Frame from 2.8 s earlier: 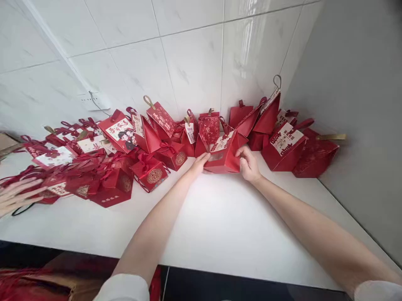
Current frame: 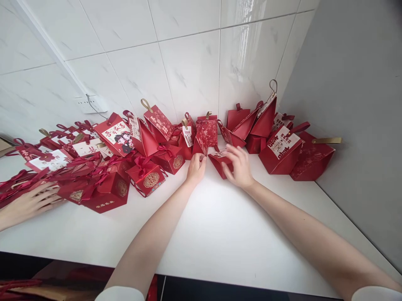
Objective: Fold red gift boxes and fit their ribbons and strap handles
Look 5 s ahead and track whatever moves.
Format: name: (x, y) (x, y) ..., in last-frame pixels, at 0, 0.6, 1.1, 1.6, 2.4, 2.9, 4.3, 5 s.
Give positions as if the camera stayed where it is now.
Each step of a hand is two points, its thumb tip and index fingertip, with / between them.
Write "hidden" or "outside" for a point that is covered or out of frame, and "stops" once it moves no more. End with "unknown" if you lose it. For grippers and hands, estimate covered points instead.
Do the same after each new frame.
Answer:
red triangular gift box with white card and window: (224, 163) (222, 155) (221, 159) (219, 158) (220, 155) (222, 143) (218, 164) (222, 158)
left hand: (204, 158)/(206, 157) (213, 162)/(211, 160) (217, 163)/(217, 157) (217, 163)/(215, 156) (217, 167)/(212, 169) (214, 147)/(214, 159) (220, 173)/(215, 180) (215, 170)/(211, 173)
right hand: (225, 164)/(223, 154) (225, 163)/(229, 152) (227, 161)/(227, 156) (227, 159)/(227, 158) (227, 159)/(226, 162) (234, 156)/(236, 139) (223, 169)/(228, 175) (224, 171)/(229, 176)

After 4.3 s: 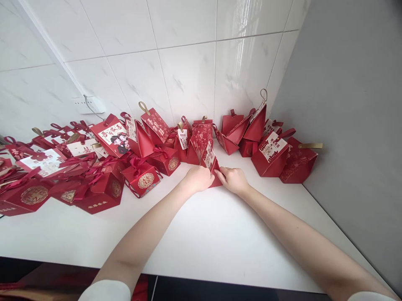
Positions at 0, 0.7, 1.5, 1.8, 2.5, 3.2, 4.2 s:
red triangular gift box with white card and window: (212, 166) (216, 161) (217, 158) (220, 157) (214, 158) (208, 156) (211, 162)
left hand: (214, 175)/(208, 182) (209, 172)/(205, 175) (204, 171)/(203, 172) (212, 169)/(208, 167) (202, 172)/(200, 169) (206, 171)/(204, 170) (198, 160)/(200, 159)
right hand: (216, 171)/(222, 177) (218, 174)/(223, 179) (218, 178)/(221, 181) (235, 159)/(239, 151) (224, 173)/(226, 170) (226, 164)/(224, 160) (219, 171)/(220, 165)

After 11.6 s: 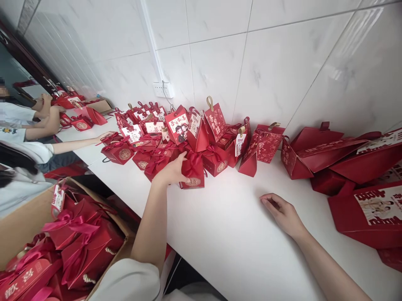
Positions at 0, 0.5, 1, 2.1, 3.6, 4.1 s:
small red gift box with ribbon bow and cord handle: (192, 171) (202, 185) (205, 199) (216, 198) stops
left hand: (192, 181)/(189, 151) (192, 174)/(195, 168) (195, 185)/(205, 181) (218, 191)/(218, 192) (203, 202)/(205, 200) (201, 203)/(207, 200)
right hand: (265, 200)/(262, 201) (259, 201)/(256, 200) (218, 209)/(227, 221) (229, 212)/(232, 225) (225, 192)/(222, 191) (224, 193)/(221, 192)

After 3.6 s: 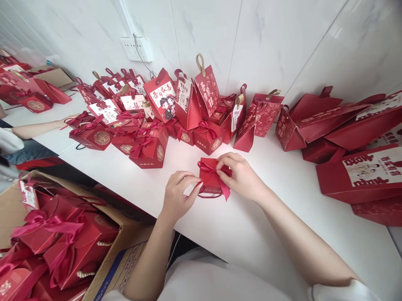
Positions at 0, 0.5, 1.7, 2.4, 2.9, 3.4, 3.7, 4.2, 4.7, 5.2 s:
small red gift box with ribbon bow and cord handle: (212, 177) (212, 176) (214, 173) (216, 175) (219, 175) (218, 170) (214, 166) (212, 164) (212, 165) (219, 170)
left hand: (198, 185)/(200, 182) (197, 185)/(203, 183) (200, 191)/(204, 192) (202, 199)/(202, 196) (222, 168)/(222, 168) (217, 167)/(215, 158) (212, 163)/(209, 157) (207, 163)/(205, 162) (207, 164)/(207, 162) (200, 165)/(197, 170)
right hand: (222, 171)/(218, 171) (220, 173)/(216, 172) (214, 168)/(218, 170) (219, 167)/(221, 166) (236, 170)/(236, 172) (226, 183)/(242, 198) (221, 179)/(224, 188) (224, 169)/(227, 180) (228, 174)/(231, 182) (248, 158)/(244, 161)

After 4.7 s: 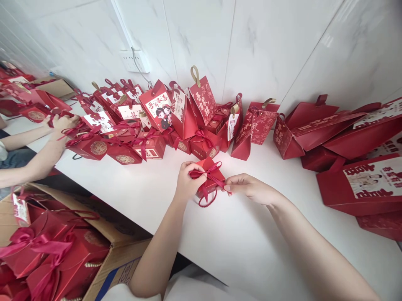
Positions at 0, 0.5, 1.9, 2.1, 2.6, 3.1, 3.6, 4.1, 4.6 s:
small red gift box with ribbon bow and cord handle: (209, 178) (215, 184) (216, 185) (216, 185) (220, 187) (220, 187) (220, 182) (221, 179) (218, 177)
left hand: (204, 175)/(203, 173) (196, 178)/(193, 184) (199, 196)/(204, 193) (199, 196)/(203, 193) (185, 196)/(179, 193) (162, 170)/(158, 168) (220, 174)/(218, 174) (223, 175)/(224, 176) (220, 173)/(220, 174)
right hand: (225, 188)/(228, 196) (244, 172)/(241, 174) (221, 178)/(222, 179) (222, 178)/(222, 180) (247, 170)/(245, 164) (330, 155)/(338, 130) (241, 170)/(234, 161) (220, 196)/(205, 186) (223, 193)/(215, 198)

